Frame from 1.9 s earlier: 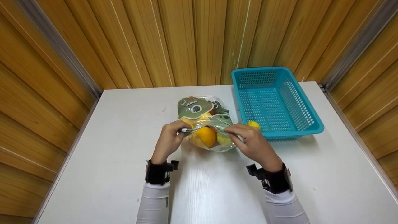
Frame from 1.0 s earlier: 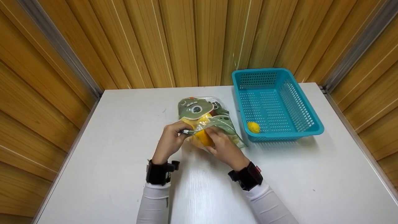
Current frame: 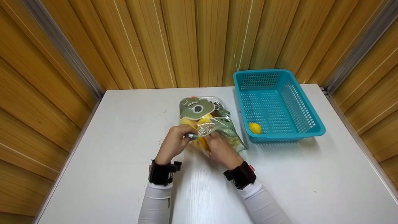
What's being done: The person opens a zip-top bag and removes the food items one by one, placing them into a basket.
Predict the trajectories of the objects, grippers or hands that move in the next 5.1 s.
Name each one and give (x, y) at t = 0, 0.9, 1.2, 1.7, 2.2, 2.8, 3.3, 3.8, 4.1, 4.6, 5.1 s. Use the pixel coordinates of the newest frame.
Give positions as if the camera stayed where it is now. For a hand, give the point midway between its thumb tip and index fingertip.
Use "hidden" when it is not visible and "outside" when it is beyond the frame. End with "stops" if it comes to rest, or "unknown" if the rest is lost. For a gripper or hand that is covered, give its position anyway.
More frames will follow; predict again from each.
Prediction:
large orange: (204, 136) (205, 135) (207, 136) (210, 138) (219, 138) (231, 131) (249, 120) (261, 119) (267, 119) (270, 121) (271, 122)
left hand: (199, 139) (194, 133) stops
right hand: (204, 139) (209, 138) (210, 139) (215, 139) (224, 136) (238, 128) (256, 119) (268, 116) (272, 117) (276, 122) (277, 124)

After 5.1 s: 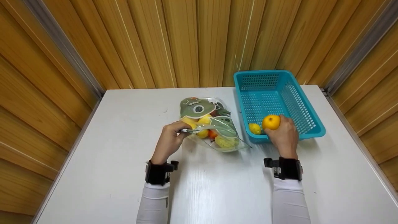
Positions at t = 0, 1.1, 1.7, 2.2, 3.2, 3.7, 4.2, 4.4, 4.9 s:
right hand: (277, 125) (273, 120) (237, 132) (220, 146) (230, 140) (229, 144) (225, 140) stops

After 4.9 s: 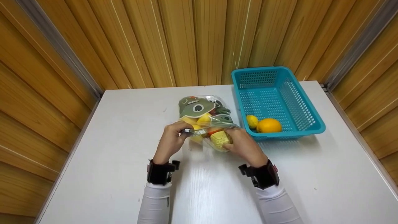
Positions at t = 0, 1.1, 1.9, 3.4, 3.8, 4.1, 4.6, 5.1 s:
wrinkled pale green pear: (221, 139) (251, 128) (284, 114) (288, 122) (289, 124) stops
right hand: (225, 141) (259, 128) (290, 116) (293, 124) (292, 122) (282, 117) (243, 130) (219, 142)

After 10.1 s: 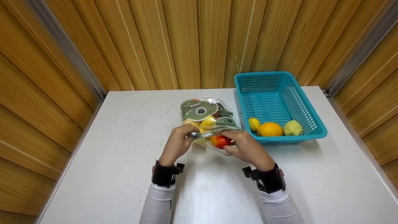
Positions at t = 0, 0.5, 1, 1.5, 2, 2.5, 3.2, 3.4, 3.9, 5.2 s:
red and yellow mango: (221, 141) (238, 138) (263, 122) (278, 119) (281, 119) (267, 116) stops
right hand: (224, 143) (246, 139) (272, 125) (285, 121) (288, 121) (285, 121) (245, 136) (231, 145) (216, 143) (212, 144)

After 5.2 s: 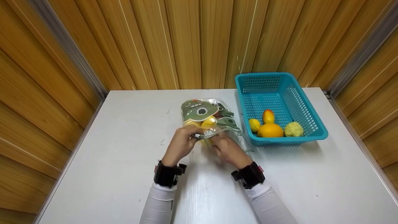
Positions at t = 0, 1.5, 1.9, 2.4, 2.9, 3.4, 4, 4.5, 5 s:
yellow pear: hidden (220, 139) (225, 140) (230, 140) (247, 129) (276, 117) (284, 121) (283, 120) (277, 119)
right hand: (213, 144) (225, 142) (228, 140) (233, 140) (254, 129) (284, 117) (290, 120) (291, 122) (282, 119)

